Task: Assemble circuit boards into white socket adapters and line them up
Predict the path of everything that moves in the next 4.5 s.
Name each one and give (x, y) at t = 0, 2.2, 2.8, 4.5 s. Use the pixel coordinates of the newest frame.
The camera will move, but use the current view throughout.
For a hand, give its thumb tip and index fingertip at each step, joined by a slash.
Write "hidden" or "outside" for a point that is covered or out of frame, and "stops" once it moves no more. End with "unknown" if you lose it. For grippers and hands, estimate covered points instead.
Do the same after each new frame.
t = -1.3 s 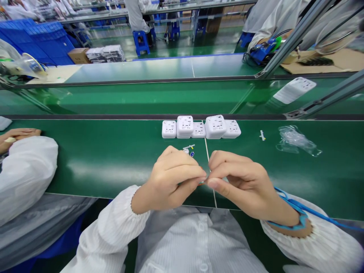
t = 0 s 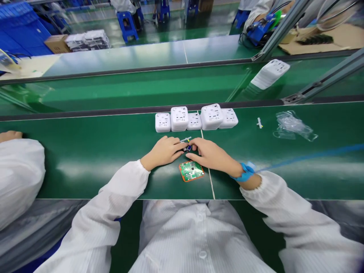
left hand: (184, 152)/(187, 145) (193, 148)/(191, 144) (187, 142)/(188, 141) (187, 129)/(185, 120)
right hand: (189, 153)/(192, 150) (194, 138)/(197, 140) (189, 142)/(190, 141) unknown

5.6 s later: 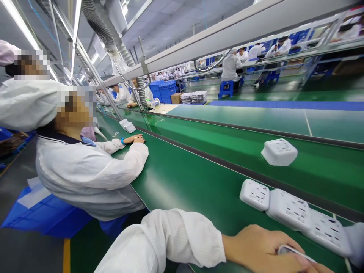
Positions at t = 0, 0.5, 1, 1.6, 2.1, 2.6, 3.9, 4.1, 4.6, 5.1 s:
green circuit board with orange rim: outside outside hidden hidden hidden outside outside outside (290, 193) (334, 188)
white socket adapter housing: (295, 255) outside outside (314, 270) (306, 267) (315, 269) (331, 260) outside (263, 179) (293, 175)
small white and yellow plastic part: hidden hidden hidden hidden hidden (302, 269) (298, 250) (303, 255) hidden hidden
left hand: (305, 263)/(305, 259) (298, 264)/(301, 256) outside/(326, 271) outside/(312, 256) outside/(304, 255) outside/(309, 254) outside/(307, 237) (309, 258)/(303, 235) (238, 173)/(230, 158) (250, 171)/(242, 157)

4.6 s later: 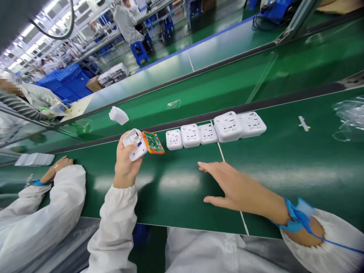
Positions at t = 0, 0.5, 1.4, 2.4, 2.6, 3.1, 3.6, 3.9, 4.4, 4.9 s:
green circuit board with orange rim: (153, 143) (150, 128) (178, 93) (161, 100) stops
white socket adapter housing: (135, 145) (136, 133) (168, 100) (149, 106) stops
clear plastic film piece: (174, 104) (174, 104) (174, 104) (142, 108) (140, 89) (222, 164) outside outside outside hidden
left hand: (141, 144)/(134, 134) (147, 136)/(141, 127) (174, 99)/(169, 97) (140, 109)/(138, 109) (142, 100)/(139, 100) (214, 156)/(213, 155) (224, 175)/(222, 174) stops
right hand: (205, 196)/(197, 166) (204, 192)/(197, 180) (206, 191)/(199, 181) (203, 198)/(197, 189) (204, 192)/(198, 186) (230, 165)/(229, 167) outside outside outside unknown

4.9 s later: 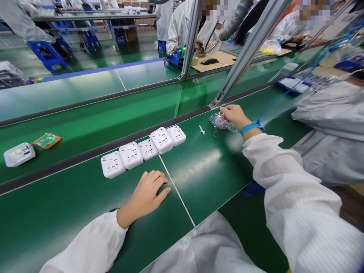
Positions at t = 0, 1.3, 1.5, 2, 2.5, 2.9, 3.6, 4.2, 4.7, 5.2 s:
clear plastic film piece: hidden hidden hidden hidden hidden hidden (206, 163) (203, 182) (199, 166) (221, 122)
left hand: (168, 187)/(168, 185) (170, 191)/(168, 187) (168, 188)/(167, 186) (167, 188)/(167, 185) (167, 187)/(168, 185) (167, 187)/(167, 185) (190, 180)/(184, 170) (198, 181)/(201, 184) (194, 176)/(191, 174) (190, 184)/(189, 182)

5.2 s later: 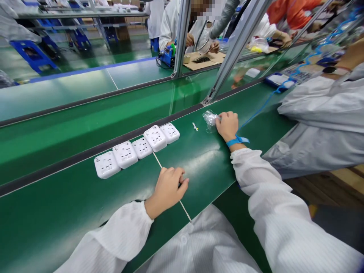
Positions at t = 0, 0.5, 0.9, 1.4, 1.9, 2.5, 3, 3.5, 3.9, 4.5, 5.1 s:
right hand: (217, 117)/(219, 116) (216, 119)/(215, 121) (213, 120)/(218, 108) (207, 123)/(212, 111) (207, 123)/(212, 111) (215, 121)/(217, 117) (222, 114)/(225, 109) (216, 118)/(222, 103) (225, 116)/(231, 106) (215, 117)/(217, 112) (208, 124)/(208, 123)

